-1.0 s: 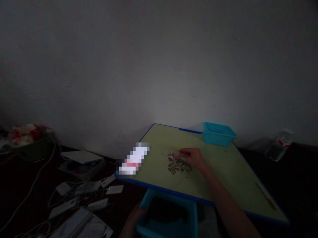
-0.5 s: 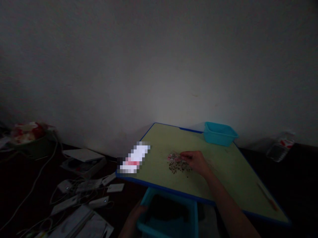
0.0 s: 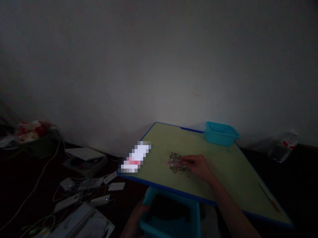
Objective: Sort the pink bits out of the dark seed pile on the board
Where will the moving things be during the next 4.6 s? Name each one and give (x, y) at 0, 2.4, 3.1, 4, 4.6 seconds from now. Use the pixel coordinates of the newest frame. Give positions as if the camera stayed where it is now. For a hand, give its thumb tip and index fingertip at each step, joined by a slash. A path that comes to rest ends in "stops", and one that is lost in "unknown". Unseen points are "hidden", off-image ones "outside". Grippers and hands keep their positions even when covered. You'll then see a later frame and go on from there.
clear plastic scraper with pink print: (176, 162) (176, 172) (177, 175) (181, 178) (186, 168)
blue plastic basket with dark seeds: (170, 212) (175, 215) (175, 215) (177, 216) hidden
left hand: (149, 205)/(153, 197) (153, 208)/(158, 199) stops
right hand: (183, 162)/(178, 161) (184, 172)/(179, 170) (184, 173)/(180, 172) (191, 177)/(185, 177) (196, 169)/(192, 168)

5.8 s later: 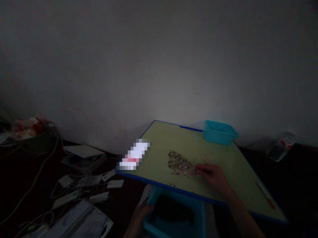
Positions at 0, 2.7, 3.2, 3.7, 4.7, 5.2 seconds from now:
clear plastic scraper with pink print: (189, 170) (180, 179) (179, 178) (186, 164) (186, 159) (182, 164)
right hand: (198, 170)/(194, 169) (189, 183)/(184, 182) (191, 181)/(184, 179) (196, 166)/(190, 164) (192, 160)/(190, 159) (189, 164)/(186, 163)

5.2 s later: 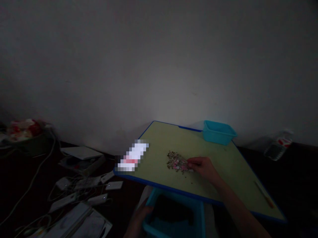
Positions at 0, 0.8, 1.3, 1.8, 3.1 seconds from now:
clear plastic scraper with pink print: (181, 165) (180, 166) (179, 168) (180, 170) (181, 172)
right hand: (188, 165)/(185, 163) (187, 167)/(184, 165) (186, 169)/(184, 167) (186, 170)/(183, 169) (186, 172)/(184, 170)

